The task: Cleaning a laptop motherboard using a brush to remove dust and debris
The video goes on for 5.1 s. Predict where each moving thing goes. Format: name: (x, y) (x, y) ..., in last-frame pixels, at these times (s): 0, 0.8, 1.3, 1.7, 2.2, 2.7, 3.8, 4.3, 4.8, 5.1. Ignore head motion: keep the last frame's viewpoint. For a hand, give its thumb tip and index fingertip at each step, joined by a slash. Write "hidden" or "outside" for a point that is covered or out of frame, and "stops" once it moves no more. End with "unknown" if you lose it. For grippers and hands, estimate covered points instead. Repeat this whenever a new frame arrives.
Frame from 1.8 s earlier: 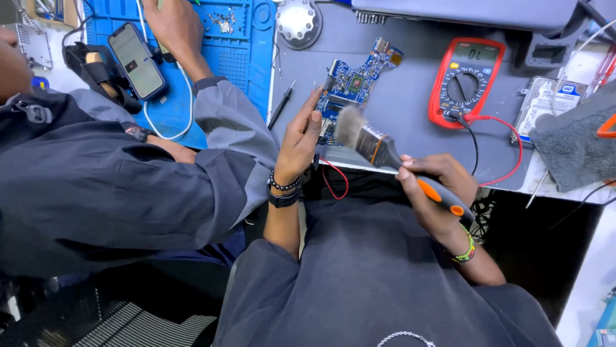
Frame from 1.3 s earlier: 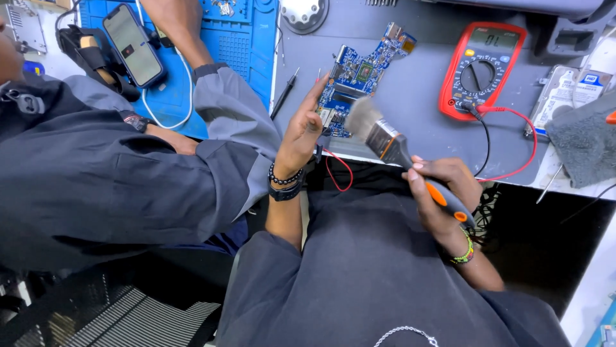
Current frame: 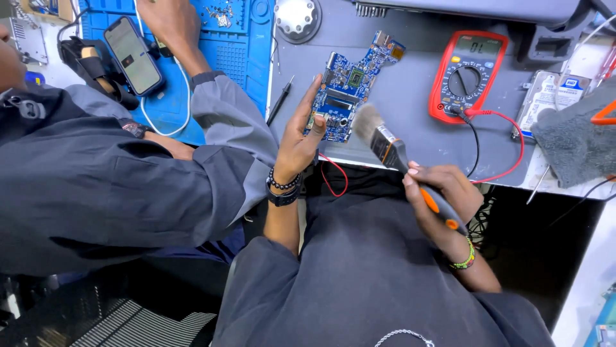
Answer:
blue laptop motherboard: (350, 89) (350, 87) (349, 91) (348, 91) (353, 93) (353, 89) (355, 83) (352, 83) (341, 99) (341, 108)
paintbrush with gray and orange handle: (398, 159) (378, 148) (378, 150) (376, 155) (386, 149) (398, 145) (403, 147) (392, 146) (401, 100) (392, 103)
left hand: (322, 118)/(319, 76) (318, 131)/(327, 77) (279, 139)/(321, 81) (293, 137)/(326, 79) (308, 138)/(330, 76) (328, 136)/(332, 79) (327, 112)/(321, 66) (327, 108)/(321, 66) (315, 107)/(319, 76) (318, 108)/(323, 78)
right hand: (410, 177)/(417, 176) (394, 158)/(404, 156) (397, 159)/(402, 159) (395, 164)/(401, 161) (407, 157)/(414, 157) (413, 155)/(421, 157) (413, 155)/(419, 157) (401, 156)/(407, 156) (419, 107)/(424, 107) (407, 115)/(418, 114)

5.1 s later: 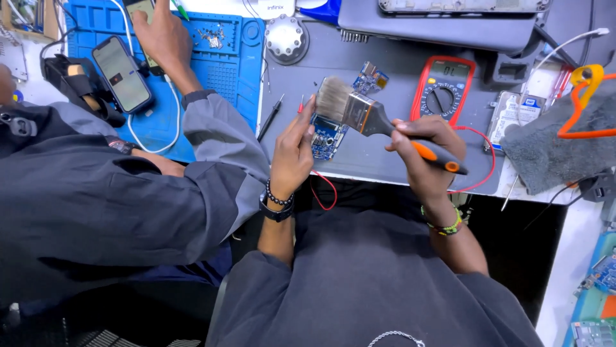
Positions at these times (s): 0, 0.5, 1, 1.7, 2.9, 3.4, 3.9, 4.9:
blue laptop motherboard: (332, 125) (342, 118) (339, 121) (338, 121) (336, 119) (342, 118) (351, 134) (335, 81)
paintbrush with gray and orange handle: (379, 120) (411, 125) (419, 122) (431, 114) (429, 107) (429, 100) (422, 137) (400, 131)
left hand: (310, 125)/(315, 97) (316, 132)/(325, 103) (310, 140)/(314, 107) (307, 143)/(312, 106) (306, 147)/(311, 105) (353, 127)/(323, 100) (358, 111)/(344, 80) (318, 85)/(319, 68)
right hand: (393, 131)/(403, 130) (422, 140)/(428, 140) (438, 129)/(441, 128) (451, 122)/(455, 124) (441, 109)/(443, 108) (443, 97)/(442, 90) (442, 139)/(449, 136) (415, 138)/(419, 138)

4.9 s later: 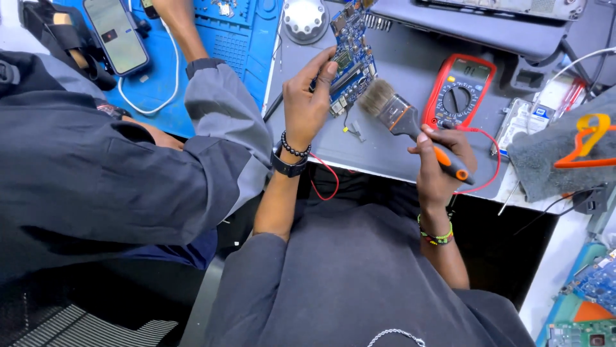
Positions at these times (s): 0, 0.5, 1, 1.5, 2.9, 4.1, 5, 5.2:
blue laptop motherboard: (350, 64) (346, 66) (352, 57) (348, 64) (346, 57) (342, 71) (337, 80) (350, 97)
paintbrush with gray and orange handle: (410, 124) (395, 141) (387, 132) (408, 123) (410, 113) (404, 111) (431, 127) (448, 129)
left hand: (334, 66)/(334, 48) (321, 69)/(328, 48) (329, 74)/(333, 48) (328, 73)/(330, 48) (339, 74)/(324, 33) (336, 85)/(337, 58) (337, 104)/(321, 75) (342, 124)/(337, 93)
right hand: (425, 133)/(429, 133) (410, 155)/(415, 156) (407, 146)/(409, 147) (421, 133)/(423, 137) (425, 127)/(435, 131) (414, 140)/(421, 138) (453, 140)/(466, 141) (477, 145)/(503, 139)

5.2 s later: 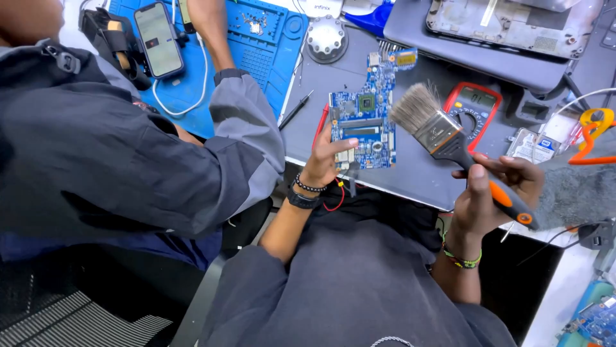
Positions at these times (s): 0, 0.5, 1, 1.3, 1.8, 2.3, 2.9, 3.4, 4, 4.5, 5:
blue laptop motherboard: (365, 115) (361, 136) (364, 129) (363, 132) (364, 132) (363, 132) (393, 132) (392, 132) (384, 136) (380, 142) (380, 141)
paintbrush with gray and orange handle: (454, 150) (422, 137) (415, 135) (423, 90) (409, 92) (406, 102) (501, 171) (482, 173) (425, 96) (403, 111) (392, 113)
left hand: (355, 139)/(353, 111) (356, 161)/(350, 129) (351, 159)/(334, 121) (351, 156)/(331, 121) (351, 155)/(332, 123) (351, 154)/(333, 124) (372, 171)/(399, 152) (377, 169)/(359, 124) (378, 177)/(344, 119) (377, 177)/(348, 130) (377, 178)/(347, 130)
right hand: (482, 168)/(507, 164) (444, 160)/(466, 155) (451, 112)/(479, 108) (431, 82)/(457, 84) (416, 85)/(440, 84) (413, 101)/(435, 96) (547, 195)/(581, 216) (522, 181)/(553, 197) (441, 87)/(472, 79) (418, 91)/(449, 83) (407, 98)/(441, 87)

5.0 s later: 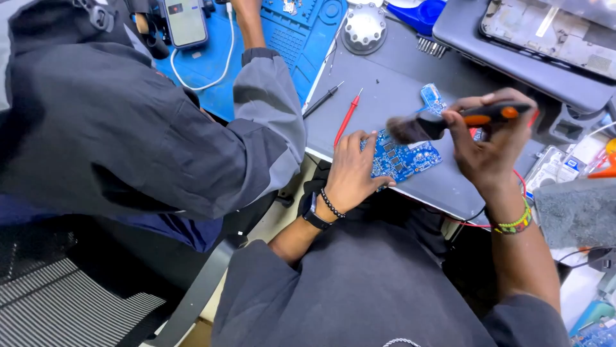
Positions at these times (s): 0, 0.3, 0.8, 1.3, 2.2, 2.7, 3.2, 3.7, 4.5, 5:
paintbrush with gray and orange handle: (433, 124) (442, 120) (462, 105) (489, 113) (457, 148) (437, 148) (377, 189) (375, 195) (397, 181) (392, 198)
left hand: (398, 184)/(374, 133) (398, 184)/(375, 134) (400, 184)/(375, 135) (397, 183)/(375, 133) (388, 186)/(367, 140) (379, 189)/(366, 144) (397, 134)/(407, 135) (387, 125)/(407, 135) (384, 120)/(414, 133) (393, 118)/(415, 133)
right hand: (451, 111)/(490, 105) (453, 112)/(492, 103) (468, 104)/(503, 100) (480, 117)/(511, 121) (467, 137)/(498, 135) (442, 137)/(468, 132) (358, 205)/(348, 209) (353, 225)/(352, 228) (367, 218)/(366, 215) (397, 254)/(383, 234)

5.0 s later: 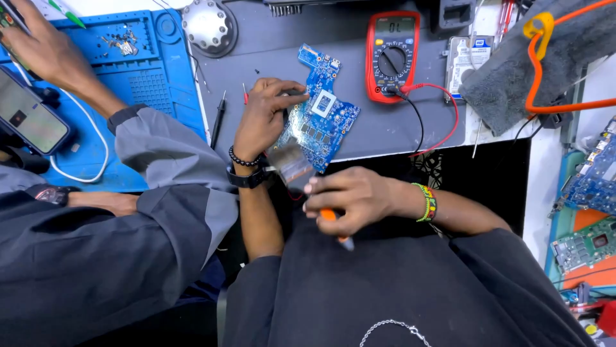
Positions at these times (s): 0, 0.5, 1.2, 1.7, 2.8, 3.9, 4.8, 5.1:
paintbrush with gray and orange handle: (308, 187) (333, 197) (356, 184) (397, 145) (400, 133) (399, 134) (403, 134) (405, 135)
left hand: (281, 98)/(309, 101) (286, 102)/(305, 101) (286, 107)/(304, 102) (208, 10)/outside outside unknown
right hand: (337, 241)/(319, 225) (340, 226)/(359, 229) (368, 190)/(389, 183) (428, 136)/(448, 122) (433, 115)/(449, 109) (434, 116)/(450, 110) (436, 115)/(452, 108) (439, 113)/(454, 109)

